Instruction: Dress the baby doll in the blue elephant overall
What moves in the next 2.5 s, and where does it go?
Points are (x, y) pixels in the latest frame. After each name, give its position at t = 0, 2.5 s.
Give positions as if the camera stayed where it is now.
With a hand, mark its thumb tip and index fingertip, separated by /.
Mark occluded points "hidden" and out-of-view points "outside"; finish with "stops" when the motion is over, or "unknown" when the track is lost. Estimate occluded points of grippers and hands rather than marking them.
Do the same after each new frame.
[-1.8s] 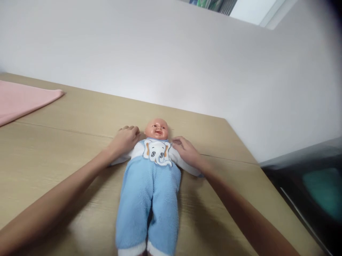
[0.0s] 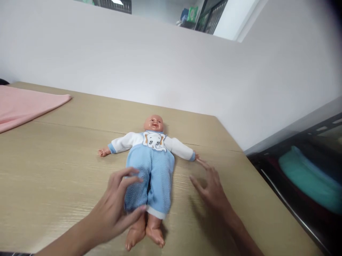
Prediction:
baby doll in blue elephant overall: (152, 156) (134, 148)
left hand: (141, 200)/(141, 180) (124, 113)/(132, 118)
right hand: (192, 175)/(197, 160) (142, 128)/(143, 131)

